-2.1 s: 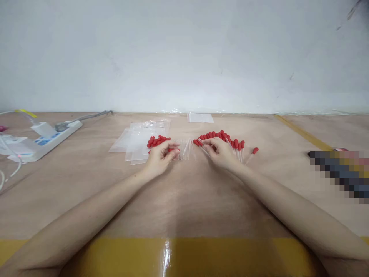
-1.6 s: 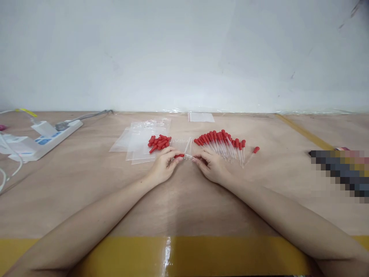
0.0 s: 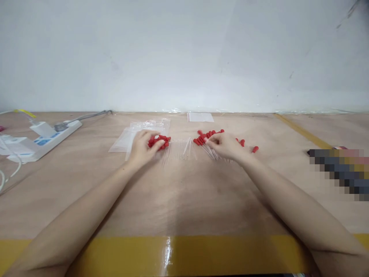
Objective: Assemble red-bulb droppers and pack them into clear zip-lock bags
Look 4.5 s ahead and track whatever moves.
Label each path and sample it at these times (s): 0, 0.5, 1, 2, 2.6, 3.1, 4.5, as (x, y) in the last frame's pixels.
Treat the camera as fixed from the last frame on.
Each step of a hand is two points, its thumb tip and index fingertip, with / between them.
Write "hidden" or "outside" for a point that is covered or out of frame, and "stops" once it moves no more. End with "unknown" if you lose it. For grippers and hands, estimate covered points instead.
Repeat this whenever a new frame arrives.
red rubber bulb: hidden hidden (153, 145) (172, 150) (176, 156) (179, 164) (207, 129)
clear glass dropper tube: hidden hidden hidden (202, 143) (190, 158) (189, 162) (215, 140)
left hand: (163, 141)/(161, 136) (151, 139)/(150, 138) (161, 147)/(159, 143) (176, 153)/(174, 149) (180, 158)/(181, 156) (182, 164)/(183, 165) (160, 133)/(159, 131)
right hand: (208, 143)/(210, 149) (205, 140)/(214, 142) (193, 147)/(194, 149) (199, 145)/(197, 147) (193, 161)/(187, 158) (195, 161)/(191, 162) (213, 142)/(213, 144)

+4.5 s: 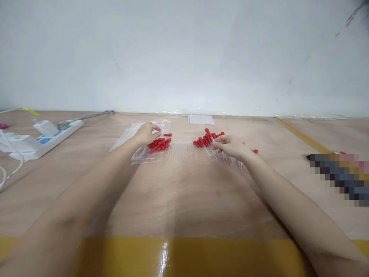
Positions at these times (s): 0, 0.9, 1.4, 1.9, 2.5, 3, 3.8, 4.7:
red rubber bulb: hidden (178, 163) (184, 150) (221, 134) hidden hidden hidden hidden
clear glass dropper tube: hidden (190, 163) (195, 154) (226, 145) hidden hidden hidden hidden
red rubber bulb: (168, 135) (168, 135) (168, 135) (168, 133) (166, 127) (172, 157) (174, 163) (178, 168)
clear glass dropper tube: hidden hidden hidden hidden hidden (198, 151) (188, 164) (189, 168)
left hand: (160, 134)/(160, 133) (186, 166)/(187, 162) (187, 161)/(185, 145) (170, 137)/(171, 135) (169, 128)/(167, 122) (178, 159)/(172, 158) (179, 166)/(181, 163) (183, 171)/(185, 169)
right hand: (213, 144)/(213, 146) (191, 164)/(190, 164) (197, 152)/(195, 156) (223, 142)/(223, 141) (196, 151)/(197, 146) (197, 153)/(191, 149) (192, 167)/(187, 167) (190, 167)/(189, 175)

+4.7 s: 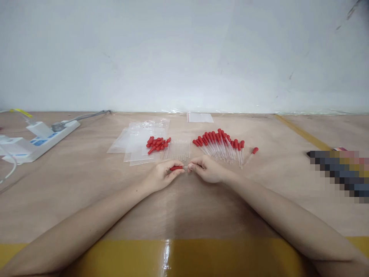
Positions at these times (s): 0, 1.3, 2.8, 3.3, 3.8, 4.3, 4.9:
red rubber bulb: hidden (150, 143) (173, 153) (175, 156) (176, 164) (176, 165) (197, 133)
clear glass dropper tube: hidden hidden (192, 153) (187, 156) (188, 164) (187, 165) (206, 142)
left hand: (182, 171)/(184, 169) (157, 143)/(156, 140) (174, 157)/(178, 152) (178, 159)/(179, 154) (180, 166)/(182, 164) (182, 168)/(182, 167) (168, 153)/(166, 142)
right hand: (190, 166)/(189, 174) (193, 145)/(199, 150) (197, 157)/(192, 155) (193, 160)/(189, 159) (193, 164)/(189, 165) (189, 165)/(191, 170) (206, 143)/(207, 150)

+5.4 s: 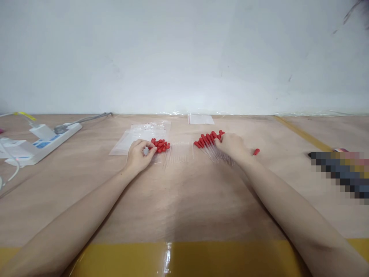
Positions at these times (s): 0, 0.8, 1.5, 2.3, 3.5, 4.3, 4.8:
red rubber bulb: hidden (154, 145) (155, 142) (179, 157) (180, 167) stops
clear glass dropper tube: hidden hidden (201, 148) (193, 155) (192, 167) stops
left hand: (155, 148)/(153, 149) (161, 144)/(160, 144) (157, 143)/(157, 142) (184, 160)/(180, 159) (185, 170)/(186, 169) (187, 173)/(188, 173) (187, 172)/(189, 170)
right hand: (218, 140)/(222, 143) (192, 150)/(194, 151) (206, 152)/(202, 148) (199, 159)/(195, 158) (200, 166)/(197, 168) (197, 170)/(199, 174) (192, 168)/(193, 177)

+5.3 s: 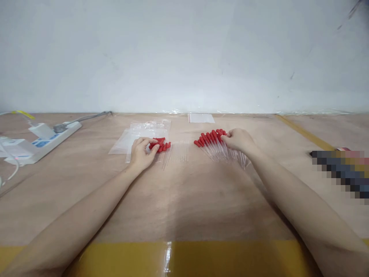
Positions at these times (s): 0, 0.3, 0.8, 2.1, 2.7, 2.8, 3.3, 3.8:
red rubber bulb: hidden (153, 146) (158, 158) (175, 147) (183, 157) (181, 157) (181, 164) (181, 168)
clear glass dropper tube: hidden hidden hidden (204, 152) (196, 158) (194, 160) (193, 164) (192, 167)
left hand: (157, 144)/(156, 143) (159, 146)/(158, 144) (168, 168)/(163, 159) (174, 152)/(175, 146) (184, 163)/(184, 156) (185, 162)/(185, 157) (185, 166)/(188, 165) (187, 170)/(189, 169)
right hand: (224, 137)/(228, 144) (214, 138)/(219, 143) (189, 147)/(191, 141) (204, 155)/(198, 151) (197, 161)/(193, 160) (195, 162)/(191, 160) (197, 165)/(188, 165) (193, 169)/(187, 171)

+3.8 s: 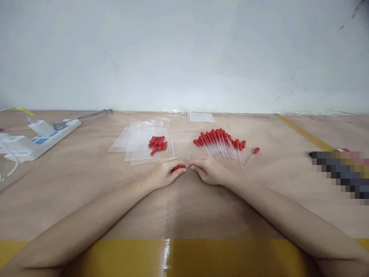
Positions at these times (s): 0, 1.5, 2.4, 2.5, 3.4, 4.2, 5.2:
red rubber bulb: hidden (157, 144) (176, 156) (176, 155) (178, 167) (179, 158) hidden
clear glass dropper tube: hidden (188, 151) (191, 154) (190, 156) (189, 166) (189, 162) hidden
left hand: (185, 169)/(188, 168) (162, 142)/(161, 144) (180, 158)/(180, 157) (181, 159)/(180, 157) (183, 169)/(184, 169) (180, 163)/(183, 155) (166, 147)/(165, 147)
right hand: (192, 168)/(186, 170) (185, 147)/(189, 151) (196, 157)/(195, 157) (195, 159)/(192, 159) (193, 165)/(191, 168) (186, 165)/(189, 171) (185, 149)/(188, 148)

